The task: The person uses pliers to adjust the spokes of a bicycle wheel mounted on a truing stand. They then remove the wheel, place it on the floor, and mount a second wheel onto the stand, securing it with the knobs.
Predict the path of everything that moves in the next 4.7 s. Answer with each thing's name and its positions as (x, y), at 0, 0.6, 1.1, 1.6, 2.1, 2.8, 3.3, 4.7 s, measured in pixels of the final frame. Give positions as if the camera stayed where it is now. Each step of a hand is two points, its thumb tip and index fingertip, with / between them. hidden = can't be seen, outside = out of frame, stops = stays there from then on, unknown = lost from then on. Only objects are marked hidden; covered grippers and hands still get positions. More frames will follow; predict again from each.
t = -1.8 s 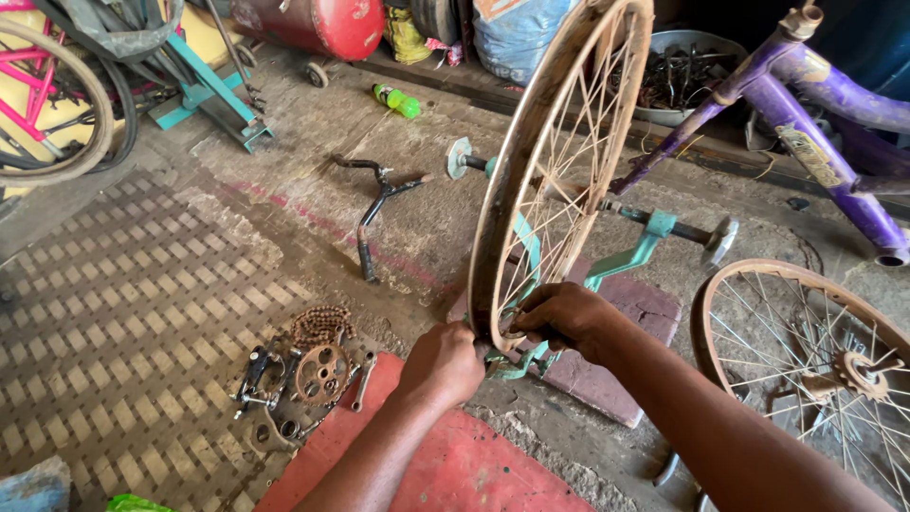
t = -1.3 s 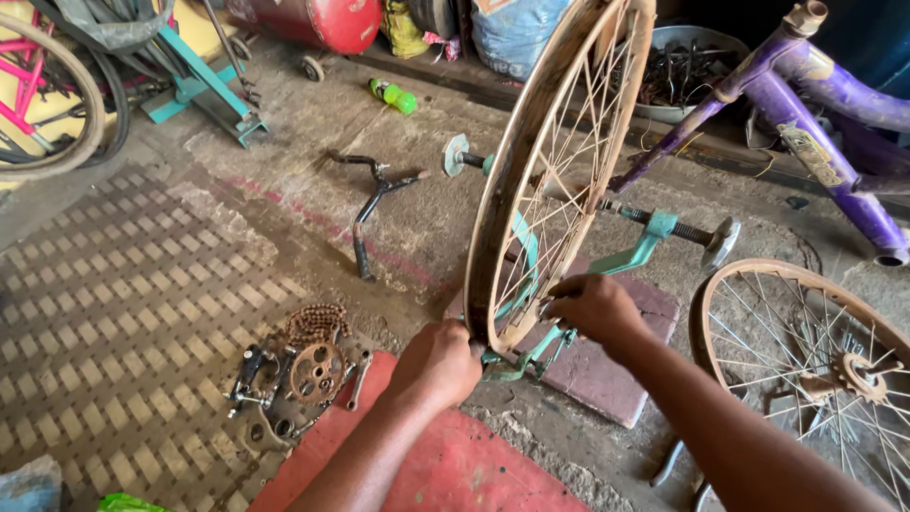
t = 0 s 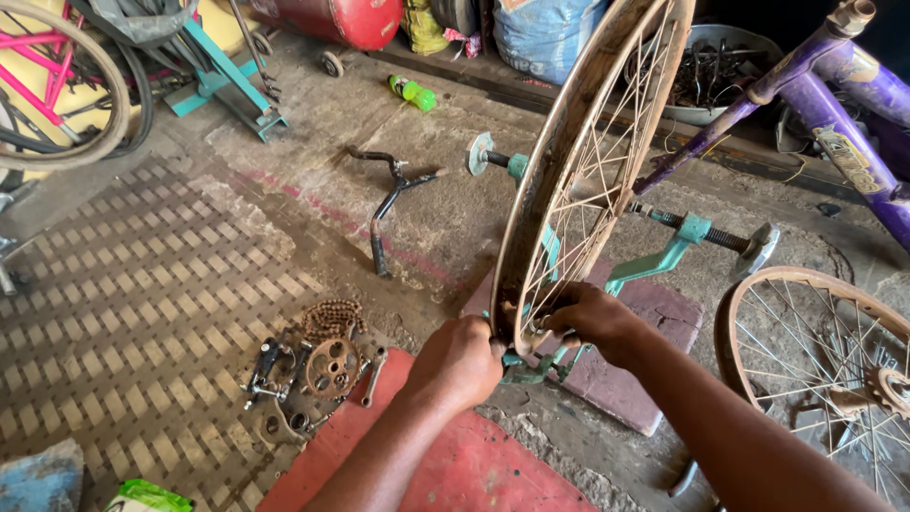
rusty spoked bicycle wheel without sprocket: (593, 164) (594, 161) (593, 166) (581, 177) (597, 186) stops
ring-shaped metal spoke wrench: (537, 321) (551, 319) hidden hidden hidden (567, 283) (579, 247) (559, 209)
left hand: (494, 345)/(481, 344) (498, 346)/(484, 350) (499, 341)/(487, 335) (500, 344)/(492, 341) (469, 307)/(471, 290) (532, 276)/(532, 279) (552, 263)/(563, 269) (543, 240)/(543, 259)
right hand: (544, 325)/(540, 313) (552, 332)/(557, 330) (593, 339)/(598, 353) (521, 411)/(496, 387) (500, 428)/(492, 413) (589, 299)/(570, 256) (618, 278)/(607, 219) (577, 238)/(570, 230)

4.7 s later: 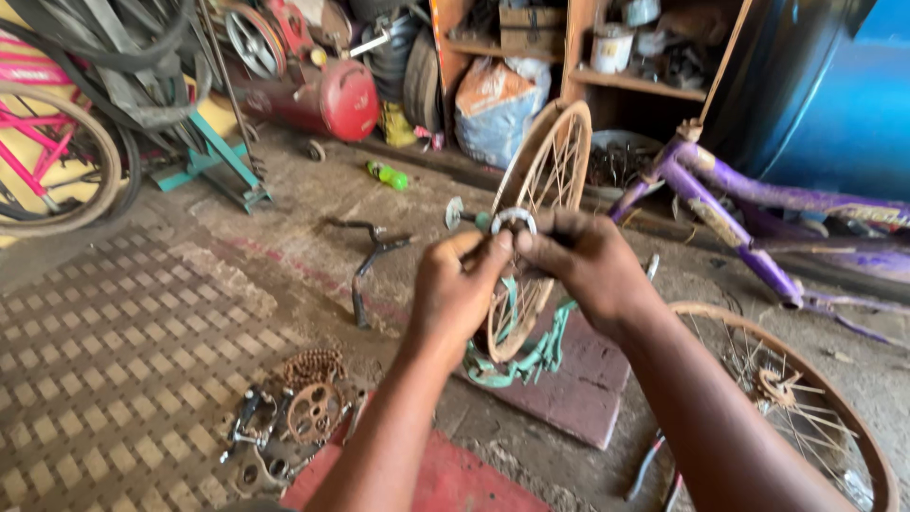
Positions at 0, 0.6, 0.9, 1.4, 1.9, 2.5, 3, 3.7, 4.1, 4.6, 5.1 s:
rusty spoked bicycle wheel without sprocket: (542, 220) (528, 221) (521, 221) (531, 218) stops
ring-shaped metal spoke wrench: (513, 226) (563, 308) (542, 329) (520, 336) (509, 337) (502, 338) (499, 334) stops
left hand: (505, 244)/(505, 260) (476, 322)/(457, 329) (482, 375)/(462, 364) (491, 359)/(479, 352) (494, 358)/(486, 355) (492, 341)/(468, 341) (491, 336)/(473, 333) (487, 340)/(471, 336) (487, 340)/(467, 339) stops
right hand: (524, 241)/(521, 241) (568, 306)/(565, 300) (543, 327)/(537, 319) (523, 333)/(525, 327) (509, 324)/(510, 338) (498, 338)/(497, 333) (501, 340)/(496, 327) (502, 336)/(501, 327) (501, 326)/(499, 322) (494, 330)/(488, 320) (492, 338)/(485, 328)

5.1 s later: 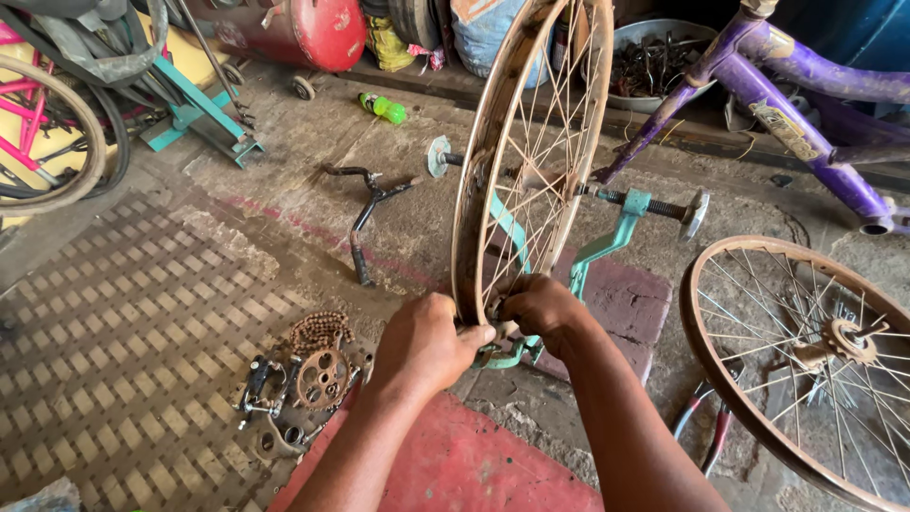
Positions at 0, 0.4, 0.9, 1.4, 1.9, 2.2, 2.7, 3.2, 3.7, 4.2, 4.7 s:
ring-shaped metal spoke wrench: (500, 307) (498, 310) (499, 302) (503, 305) (502, 306) (502, 307) (501, 302) (534, 262) (532, 284) (509, 304) (502, 305)
left hand: (490, 330)/(461, 330) (492, 330)/(464, 330) (490, 330)/(464, 330) (491, 324)/(462, 329) (489, 325)/(461, 330) (489, 326)/(458, 331) (492, 326)/(462, 333) (485, 262)/(451, 265) (480, 335)/(463, 323) (487, 327)/(463, 322) (487, 325)/(453, 324)
right hand: (496, 310)/(489, 296) (494, 302)/(519, 308) (503, 311)/(496, 296) (516, 293)/(514, 289) (514, 300)/(511, 290) (501, 314)/(502, 296) (508, 308)/(501, 289) (540, 260)/(547, 255) (533, 286)/(529, 270) (503, 294)/(505, 302) (504, 304)/(495, 294)

